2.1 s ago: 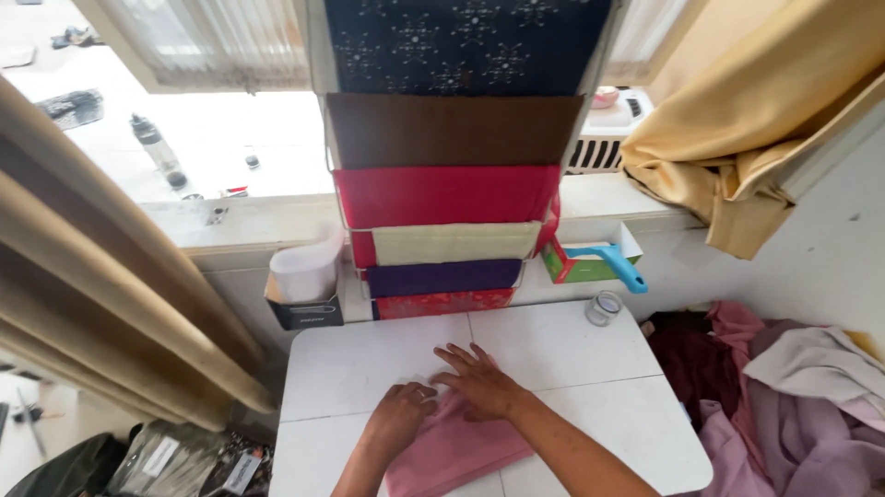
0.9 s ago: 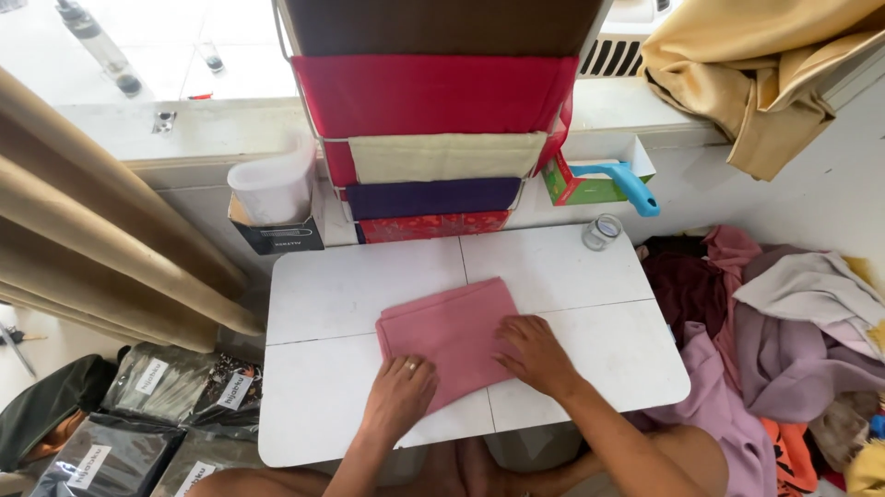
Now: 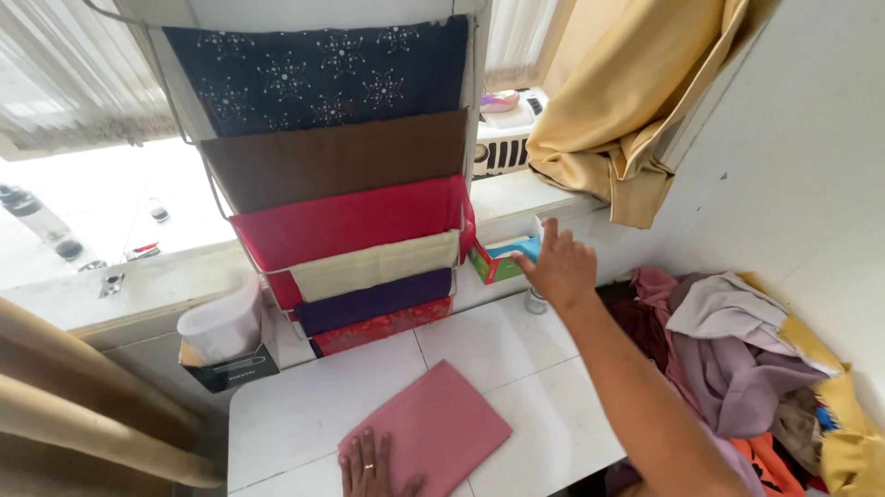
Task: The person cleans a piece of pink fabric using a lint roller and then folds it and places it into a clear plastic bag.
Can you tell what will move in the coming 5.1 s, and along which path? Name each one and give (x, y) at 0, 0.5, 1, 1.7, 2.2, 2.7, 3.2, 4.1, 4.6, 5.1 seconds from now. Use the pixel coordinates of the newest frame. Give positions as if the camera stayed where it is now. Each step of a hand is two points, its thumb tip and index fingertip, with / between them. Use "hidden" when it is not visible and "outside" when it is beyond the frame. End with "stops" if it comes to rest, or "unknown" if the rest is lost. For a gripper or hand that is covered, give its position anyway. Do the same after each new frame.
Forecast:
pink folded fabric: (427, 432) (427, 432) (427, 432) (427, 432) (427, 432) (427, 432) (427, 432) (431, 442) (428, 448) (426, 462)
blue-handled lint roller: (523, 248) (484, 383) (445, 367) (513, 412) outside (433, 398) (406, 427) (527, 256) stops
left hand: (421, 475)/(382, 432) outside/(369, 458) outside/(371, 456) (390, 496)/(372, 461) (364, 492)/(358, 463) (361, 494)/(353, 465) outside/(345, 469) (456, 473)/(419, 425) (428, 470)/(388, 435) (449, 433)/(416, 408)
right hand: (515, 256)/(544, 231) (511, 395)/(502, 371) (463, 381)/(456, 361) (535, 411)/(513, 399) (439, 493)/(411, 484) (454, 388)/(433, 382) (429, 411)/(411, 403) (526, 261)/(544, 230) (475, 420)/(493, 389) (480, 426)/(492, 433)

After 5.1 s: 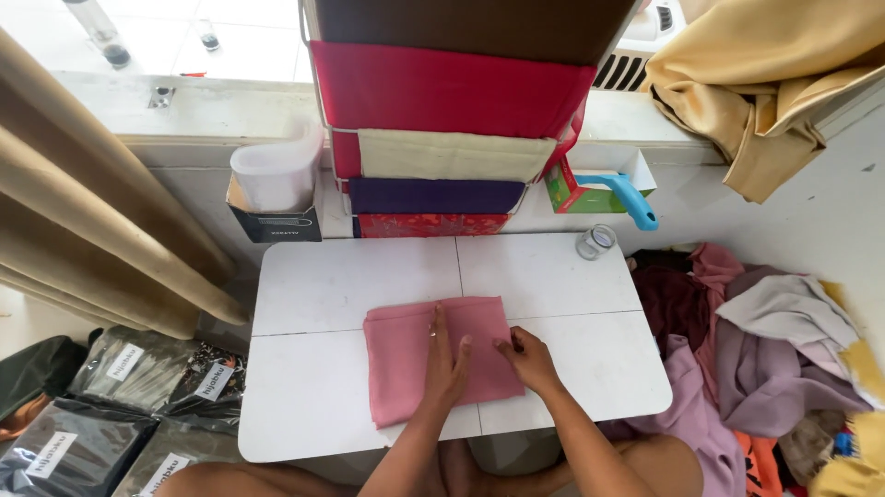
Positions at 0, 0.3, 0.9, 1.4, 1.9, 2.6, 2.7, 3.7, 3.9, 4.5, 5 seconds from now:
pink folded fabric: (437, 358) (455, 354) (429, 357) (424, 351) (424, 341) (434, 347) stops
blue-handled lint roller: (619, 192) (619, 192) (619, 192) (619, 192) (619, 192) (624, 184) (619, 182) (461, 353) (450, 329) (412, 343) (409, 332)
left hand: (468, 338)/(439, 306) (485, 337)/(455, 306) (377, 354)/(367, 338) (423, 385)/(418, 342) (447, 383)/(419, 338) (454, 377)/(454, 345) (429, 359)/(435, 332) (428, 390)/(394, 337) (422, 385)/(397, 339) (373, 367)/(374, 339) (370, 368)/(366, 339)
right hand: (496, 341)/(505, 351) (512, 332)/(510, 323) (407, 349)/(410, 338) (428, 364)/(429, 341) (436, 369)/(436, 324) (638, 206)/(651, 178) (637, 209)/(636, 176) (472, 359)/(464, 339) (474, 361)/(466, 332) (437, 381)/(422, 346) (425, 368)/(418, 343)

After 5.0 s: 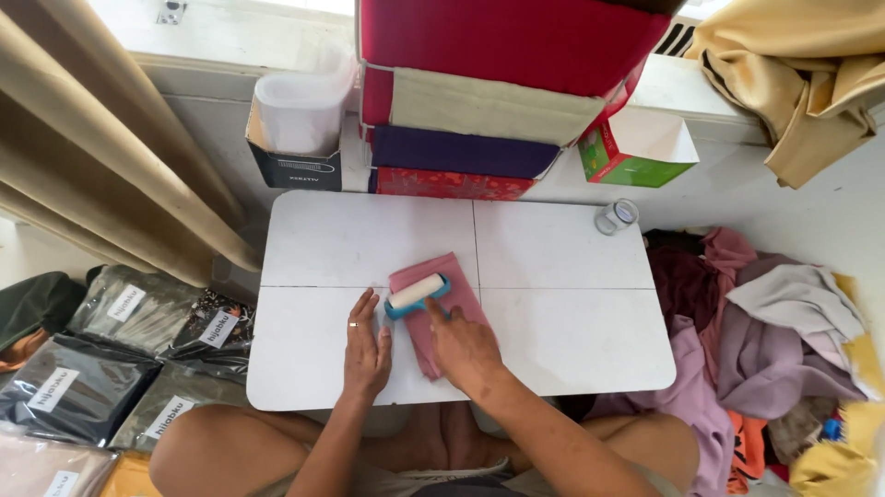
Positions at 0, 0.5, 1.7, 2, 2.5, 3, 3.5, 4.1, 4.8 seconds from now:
blue-handled lint roller: (422, 297) (482, 343) (444, 267) (619, 190) (644, 152) (666, 169) stops
left hand: (382, 330)/(378, 300) (387, 328)/(382, 300) (400, 328)/(381, 297) (440, 346)/(429, 305) (478, 357)/(462, 303) (331, 149)/(323, 122) (314, 120)/(309, 115) (284, 108)/(277, 70) (242, 77)/(238, 107)
right hand: (439, 333)/(432, 308) (518, 345)/(496, 342) (486, 269)/(462, 258) (644, 234)/(647, 204) (641, 156)/(668, 130) (496, 332)/(513, 297) (495, 333)/(519, 297) (497, 330)/(525, 296) (525, 336)/(557, 297)

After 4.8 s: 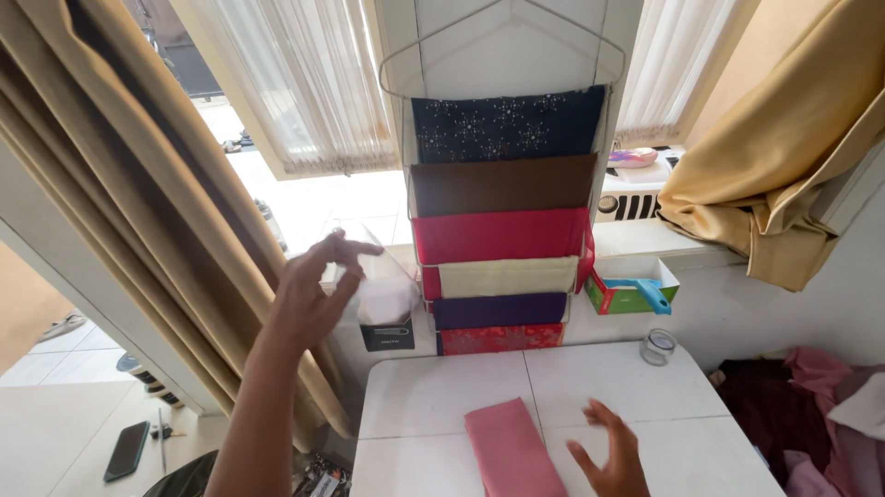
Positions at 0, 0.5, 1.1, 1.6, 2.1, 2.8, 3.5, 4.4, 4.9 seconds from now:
pink folded fabric: (513, 453) (513, 453) (513, 453) (513, 453) (515, 454) (548, 442) (528, 390) (524, 412) (517, 403)
clear plastic bag: (380, 269) (478, 471) (505, 373) (465, 385) (429, 385) (452, 391) (465, 350) stops
left hand: (359, 264)/(357, 273) (454, 392)/(455, 397) (466, 387)/(465, 362) (434, 416)/(434, 386) (422, 440)/(418, 413) (440, 442)/(447, 419) (493, 391)/(506, 390) (499, 414)/(492, 388) (487, 409)/(483, 377)
right hand: (570, 444)/(589, 404) (498, 407)/(489, 396) (520, 345)/(521, 336) (515, 408)/(520, 410) (514, 417)/(507, 393) (565, 425)/(553, 421) (566, 392)/(555, 381) (550, 409)/(540, 399) (553, 412)/(541, 369)

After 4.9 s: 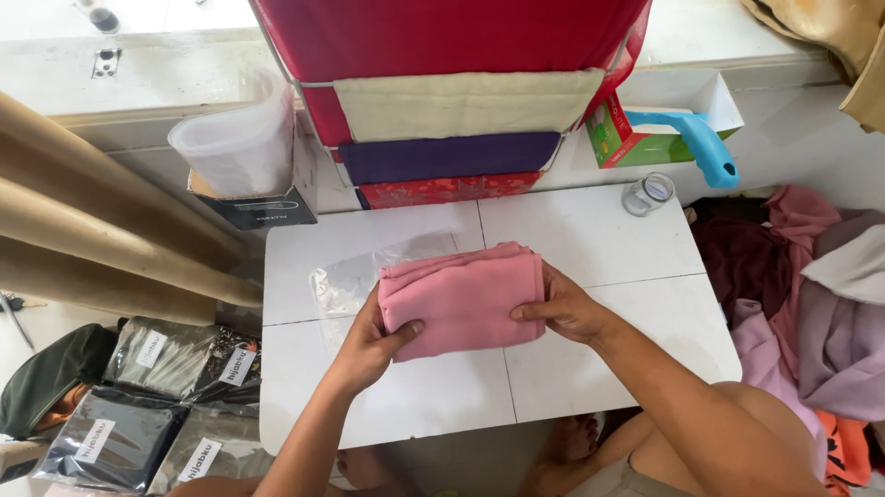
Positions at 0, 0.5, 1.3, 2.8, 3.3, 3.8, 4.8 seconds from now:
pink folded fabric: (462, 302) (485, 341) (477, 321) (467, 351) (521, 304) (540, 326) (530, 335)
clear plastic bag: (362, 283) (362, 283) (362, 283) (362, 283) (362, 283) (422, 302) (427, 316)
left hand: (420, 325)/(416, 277) (423, 345)/(421, 320) (416, 321)/(420, 302) (454, 352)/(456, 326) (424, 288)/(426, 266) (446, 314)/(450, 305) (444, 302)/(446, 298)
right hand: (510, 319)/(498, 254) (561, 313)/(562, 260) (531, 295)/(533, 291) (489, 417)/(451, 307) (516, 304)/(508, 287) (530, 325)/(521, 309) (517, 331)/(507, 317)

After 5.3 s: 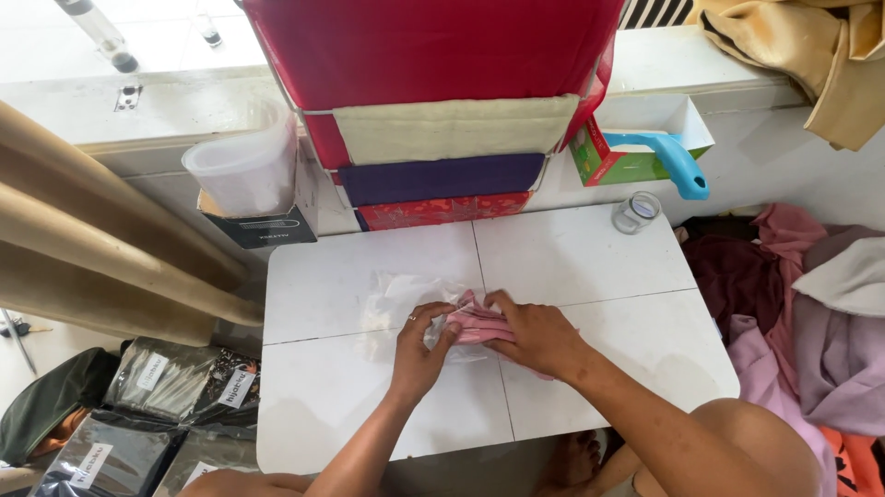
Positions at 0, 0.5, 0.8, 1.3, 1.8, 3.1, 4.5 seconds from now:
pink folded fabric: (505, 333) (489, 317) (476, 330) (484, 354) (482, 360) (476, 332) (480, 328)
clear plastic bag: (422, 316) (432, 309) (433, 314) (426, 338) (411, 353) (418, 339) (400, 317)
left hand: (456, 324)/(455, 309) (413, 322)/(372, 330) (398, 328)/(464, 295) (422, 337)/(462, 305) (432, 334)/(477, 317) (442, 321)/(464, 312) (467, 323)/(485, 314)
right hand: (492, 346)/(488, 310) (482, 326)/(477, 290) (468, 346)/(476, 277) (450, 356)/(469, 289) (486, 330)/(479, 285) (478, 369)/(479, 337) (464, 400)/(453, 300)

